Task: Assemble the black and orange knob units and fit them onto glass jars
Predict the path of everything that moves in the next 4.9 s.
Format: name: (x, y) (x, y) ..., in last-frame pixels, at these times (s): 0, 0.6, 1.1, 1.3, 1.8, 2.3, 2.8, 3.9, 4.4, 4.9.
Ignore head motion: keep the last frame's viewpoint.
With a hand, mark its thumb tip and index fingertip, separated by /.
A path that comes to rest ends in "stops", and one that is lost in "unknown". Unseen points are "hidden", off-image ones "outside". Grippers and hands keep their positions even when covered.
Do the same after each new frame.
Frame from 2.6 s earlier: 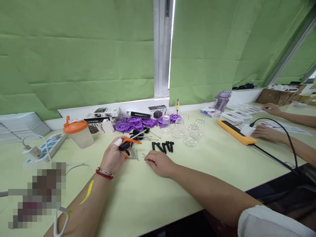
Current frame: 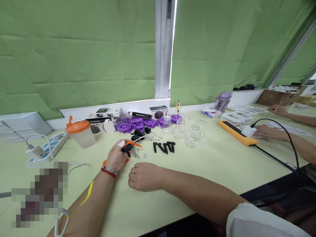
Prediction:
black knob unit with orange handle and metal rod: (128, 147) (143, 155) (149, 158) (149, 159) (146, 158) (145, 157) (141, 149) stops
left hand: (126, 142)/(129, 141) (142, 146)/(147, 148) (148, 150)/(153, 151) (148, 150)/(152, 153) (146, 149)/(149, 153) (144, 147)/(147, 150) (139, 144)/(143, 144) (139, 146)/(144, 147) (145, 148)/(145, 151) (144, 146)/(143, 150)
right hand: (135, 180)/(136, 183) (150, 141)/(150, 140) (149, 141)/(149, 140) (147, 144)/(147, 144) (145, 150)/(143, 152) (145, 153)/(143, 156) (147, 150)/(144, 146) (145, 158)/(147, 163) (145, 160)/(144, 164) (174, 145)/(177, 145)

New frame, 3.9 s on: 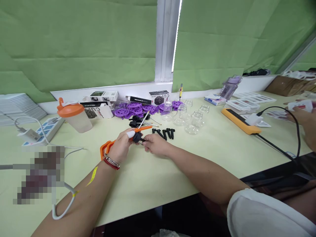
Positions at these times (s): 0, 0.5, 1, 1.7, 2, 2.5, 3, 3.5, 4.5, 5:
black knob unit with orange handle and metal rod: (138, 136) (138, 136) (137, 135) (135, 134) (132, 131) stops
black plastic tube fitting: (172, 133) (172, 133) (172, 134) (174, 131) (160, 132) (147, 139) stops
left hand: (136, 132)/(141, 133) (143, 135)/(142, 137) (142, 133)/(140, 136) (140, 131)/(138, 134) (136, 129)/(136, 130) (136, 129)/(136, 130) (139, 132)/(136, 131) (138, 141)/(136, 133) stops
right hand: (143, 144)/(144, 149) (142, 146)/(142, 150) (173, 132)/(176, 132) (173, 130)/(175, 131) (157, 131)/(158, 131) (147, 142)/(146, 141) stops

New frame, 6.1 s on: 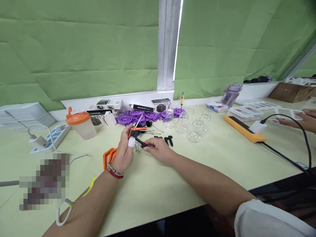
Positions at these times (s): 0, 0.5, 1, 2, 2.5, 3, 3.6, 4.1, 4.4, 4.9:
left hand: (134, 138)/(133, 126) (136, 138)/(134, 127) (140, 142)/(135, 127) (141, 144)/(136, 127) (140, 142)/(137, 128) (140, 142)/(139, 131) (142, 142)/(137, 132) (140, 141)/(136, 131) stops
right hand: (144, 149)/(143, 150) (142, 149)/(141, 150) (144, 148)/(142, 145) (145, 149)/(142, 143) (144, 150)/(143, 143) (144, 151)/(143, 147) stops

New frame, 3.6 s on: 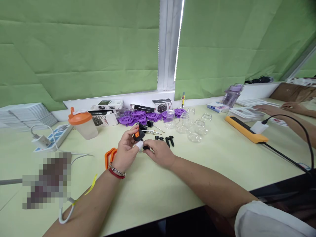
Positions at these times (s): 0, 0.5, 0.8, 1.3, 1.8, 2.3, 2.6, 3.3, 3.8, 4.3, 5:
black plastic tube fitting: (147, 147) (145, 147) (145, 148) (145, 149) (147, 149) (148, 150) (148, 150) (148, 150) (148, 152) (149, 156) (149, 157)
left hand: (143, 142)/(139, 132) (142, 141)/(137, 131) (142, 141)/(137, 132) (141, 141)/(135, 132) (140, 141)/(138, 129) (141, 143)/(138, 130) (141, 143)/(139, 130) (142, 144)/(140, 131) (143, 147)/(142, 128) (151, 163)/(144, 129) (153, 163)/(147, 130)
right hand: (144, 151)/(143, 147) (144, 151)/(144, 146) (144, 152)/(144, 146) (143, 153)/(143, 147) (145, 150)/(144, 144) (145, 150)/(146, 144) (146, 150)/(146, 144) (146, 150)/(147, 145) (145, 149)/(147, 138) (144, 150)/(143, 134) (144, 149)/(143, 135)

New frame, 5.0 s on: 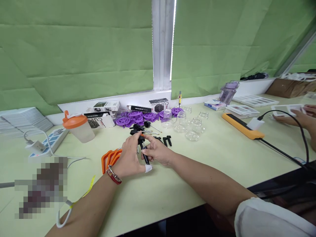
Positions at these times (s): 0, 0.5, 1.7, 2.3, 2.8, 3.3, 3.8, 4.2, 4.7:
black knob unit with orange handle and metal rod: (141, 140) (142, 141) (142, 141) (142, 141) (141, 143) (142, 143) (137, 145) (135, 151) (134, 155)
black plastic tube fitting: (146, 158) (146, 159) (147, 158) (147, 157) (147, 157) (147, 159) (140, 153) (134, 145) (132, 148)
left hand: (150, 165)/(143, 132) (152, 167)/(146, 133) (152, 165)/(147, 137) (153, 164)/(146, 137) (153, 163)/(145, 139) (154, 165)/(147, 141) (146, 158)/(139, 137) (136, 142)/(135, 141) (136, 142)/(135, 146)
right hand: (140, 151)/(140, 136) (140, 152)/(139, 137) (141, 152)/(139, 137) (141, 152)/(139, 137) (141, 153)/(138, 139) (141, 153)/(137, 140) (147, 140)/(142, 137) (148, 148)/(144, 149) (146, 152)/(145, 153)

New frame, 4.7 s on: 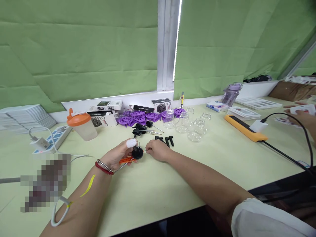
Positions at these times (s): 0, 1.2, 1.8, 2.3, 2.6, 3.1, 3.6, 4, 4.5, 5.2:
black knob unit with orange handle and metal rod: (137, 153) (142, 160) stops
black plastic tube fitting: (135, 147) (141, 153) (142, 156) stops
left hand: (139, 140)/(138, 145) (144, 146)/(146, 154) (146, 149)/(146, 155) (146, 149)/(146, 154) (146, 148)/(147, 154) (146, 148)/(146, 154) (147, 148)/(145, 155) stops
right hand: (148, 152)/(147, 153) (145, 153)/(144, 151) (144, 159)/(145, 154) (144, 158)/(144, 156) (144, 156)/(144, 156) (145, 155)/(145, 157) (145, 154)/(144, 156) (144, 157)/(145, 158) (145, 156)/(145, 157) (145, 160)/(146, 157)

